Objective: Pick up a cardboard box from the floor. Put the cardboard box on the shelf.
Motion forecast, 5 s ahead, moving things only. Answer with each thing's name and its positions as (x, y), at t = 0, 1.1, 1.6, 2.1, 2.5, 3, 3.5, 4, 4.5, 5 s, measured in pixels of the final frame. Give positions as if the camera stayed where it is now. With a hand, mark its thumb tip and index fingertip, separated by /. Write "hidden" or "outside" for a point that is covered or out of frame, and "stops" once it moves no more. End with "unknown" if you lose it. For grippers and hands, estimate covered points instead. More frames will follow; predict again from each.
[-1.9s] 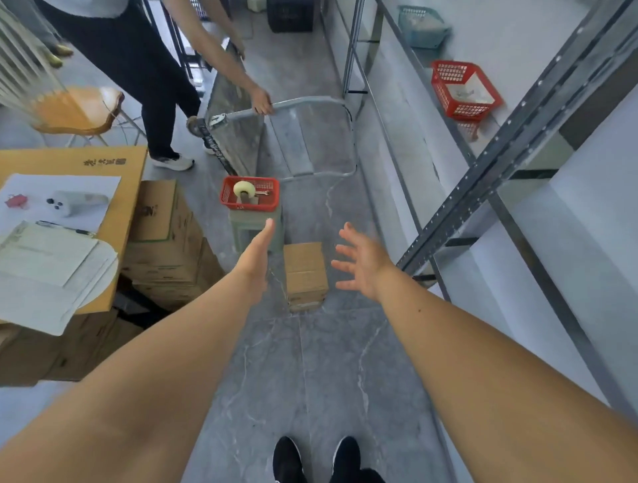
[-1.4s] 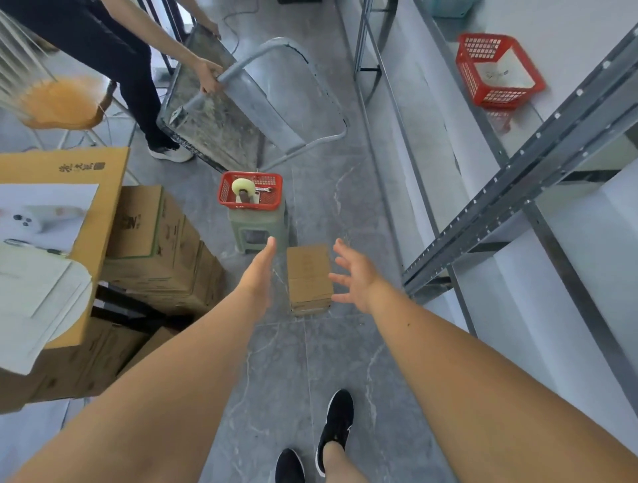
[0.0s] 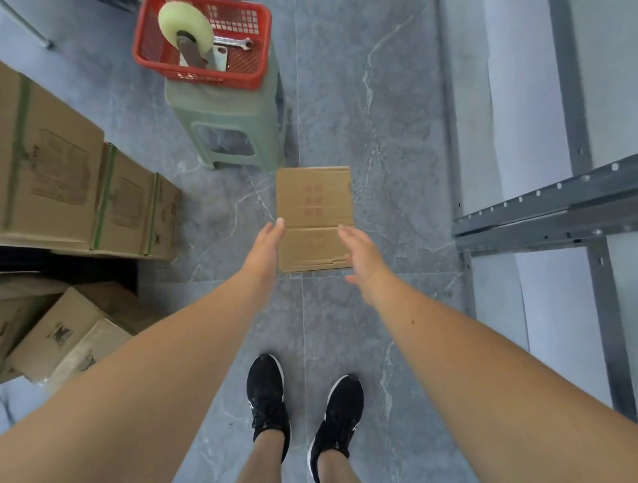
cardboard box with shipping label and handwritten note: (315, 218) (315, 219) (316, 217) (334, 167) (348, 59) hidden hidden hidden hidden hidden
left hand: (280, 216)/(271, 223) (281, 209)/(288, 219) (284, 195)/(288, 215) (285, 134)/(282, 165) outside/(244, 67) unknown
right hand: (338, 226)/(341, 228) (349, 210)/(355, 223) (350, 207)/(358, 215) (384, 152)/(399, 170) (457, 16)/(458, 73) unknown

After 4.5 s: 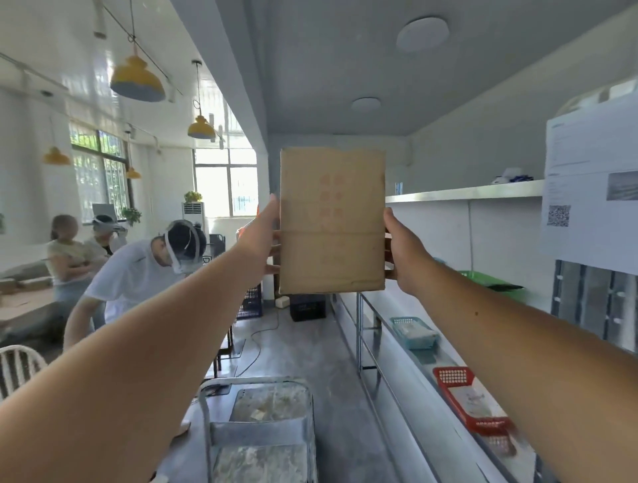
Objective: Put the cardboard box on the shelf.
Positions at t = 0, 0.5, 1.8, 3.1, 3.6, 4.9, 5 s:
cardboard box with shipping label and handwritten note: (332, 220) (327, 226) (344, 233) (343, 248) (333, 256) (300, 249) (300, 247)
left hand: (278, 193)/(295, 224) (258, 187)/(292, 228) (262, 185)/(291, 223) (265, 180)/(290, 217) (250, 191)/(288, 230) (208, 211)/(239, 221) (207, 212)/(242, 217)
right hand: (383, 209)/(363, 229) (391, 198)/(372, 227) (388, 227)/(383, 217) (378, 248)/(368, 200) (374, 261)/(361, 201) (346, 254)/(351, 239) (345, 253)/(354, 245)

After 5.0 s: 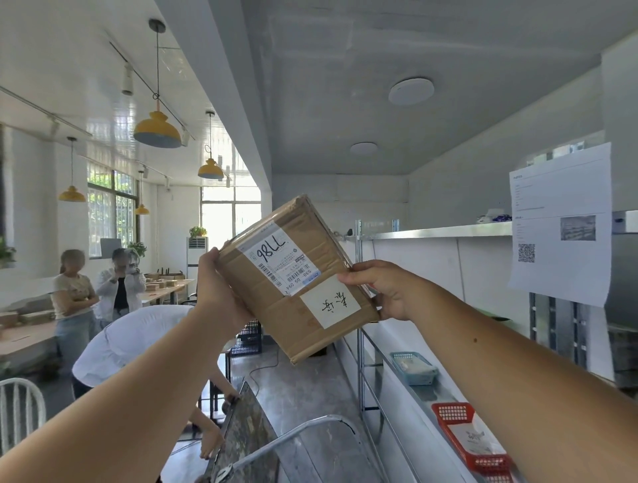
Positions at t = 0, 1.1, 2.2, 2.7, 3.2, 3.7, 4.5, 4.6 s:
cardboard box with shipping label and handwritten note: (297, 279) (325, 274) (328, 286) (347, 257) (346, 246) (334, 242) (323, 235) (322, 236)
left hand: (222, 250)/(250, 253) (250, 279)/(271, 252) (276, 319)/(259, 274) (311, 317)/(284, 287) (328, 301)/(306, 247) (274, 235)/(293, 233) (262, 228)/(293, 241) (268, 228)/(292, 243)
right hand: (335, 284)/(343, 277) (362, 240)/(361, 249) (366, 266)/(371, 253) (381, 232)/(380, 229) (379, 234)/(366, 242) (385, 234)/(355, 245) (369, 226)/(349, 237) (369, 229)/(348, 239)

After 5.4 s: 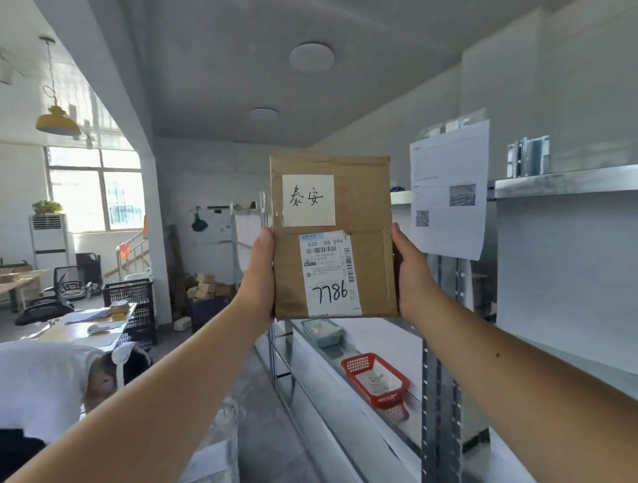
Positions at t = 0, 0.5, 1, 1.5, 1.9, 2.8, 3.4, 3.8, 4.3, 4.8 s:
cardboard box with shipping label and handwritten note: (333, 237) (467, 247) (611, 264) outside hidden hidden hidden hidden hidden hidden
left hand: (264, 233)/(303, 245) (391, 233)/(398, 251) (521, 244)/(491, 259) outside outside unknown
right hand: (390, 223)/(361, 238) (550, 228)/(499, 243) outside outside unknown

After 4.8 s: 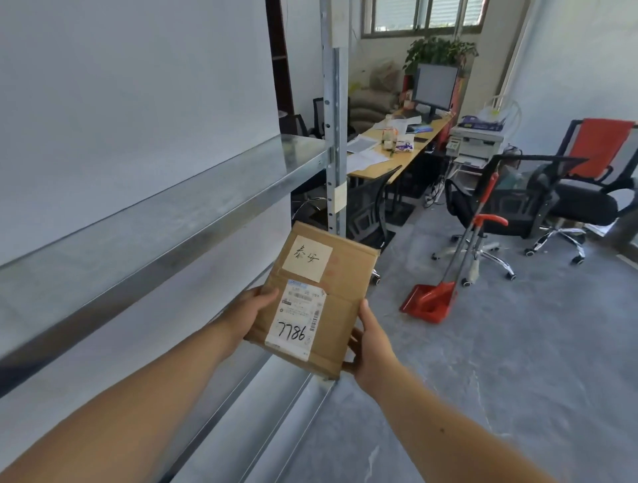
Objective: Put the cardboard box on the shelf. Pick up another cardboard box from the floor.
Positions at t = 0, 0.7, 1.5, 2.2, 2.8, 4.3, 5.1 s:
cardboard box with shipping label and handwritten note: (313, 299) (274, 313) (245, 296) (243, 298) (253, 314) hidden hidden
left hand: (277, 289)/(288, 294) (234, 321)/(223, 301) (259, 318)/(239, 290) (249, 290)/(223, 275) (202, 264)/(176, 273) unknown
right hand: (362, 297)/(341, 308) (302, 313)/(303, 325) (260, 306)/(262, 310) (264, 288)/(286, 289) (257, 238)/(264, 246) unknown

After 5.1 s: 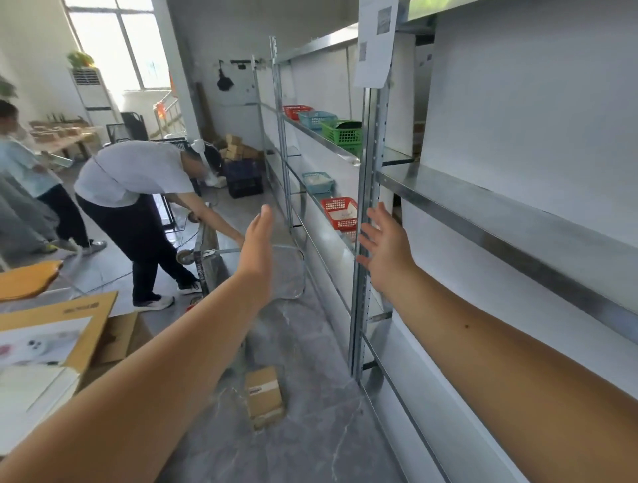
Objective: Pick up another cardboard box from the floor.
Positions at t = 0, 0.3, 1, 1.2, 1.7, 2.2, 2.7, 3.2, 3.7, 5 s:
left hand: (266, 204)/(264, 219) (238, 226)/(234, 238) (191, 276)/(199, 285) (185, 284)/(194, 293) (198, 298)/(205, 306) (213, 299)/(217, 311) (215, 305)/(217, 320) (217, 316)/(218, 330) (230, 345)/(230, 358) (247, 373)/(251, 387)
right hand: (375, 206)/(365, 213) (331, 224)/(326, 229) (245, 270)/(250, 271) (237, 278)/(243, 280) (244, 293)/(248, 298) (252, 293)/(255, 300) (246, 299)/(249, 304) (238, 310)/(241, 317) (251, 339)/(253, 344) (266, 382)/(271, 378)

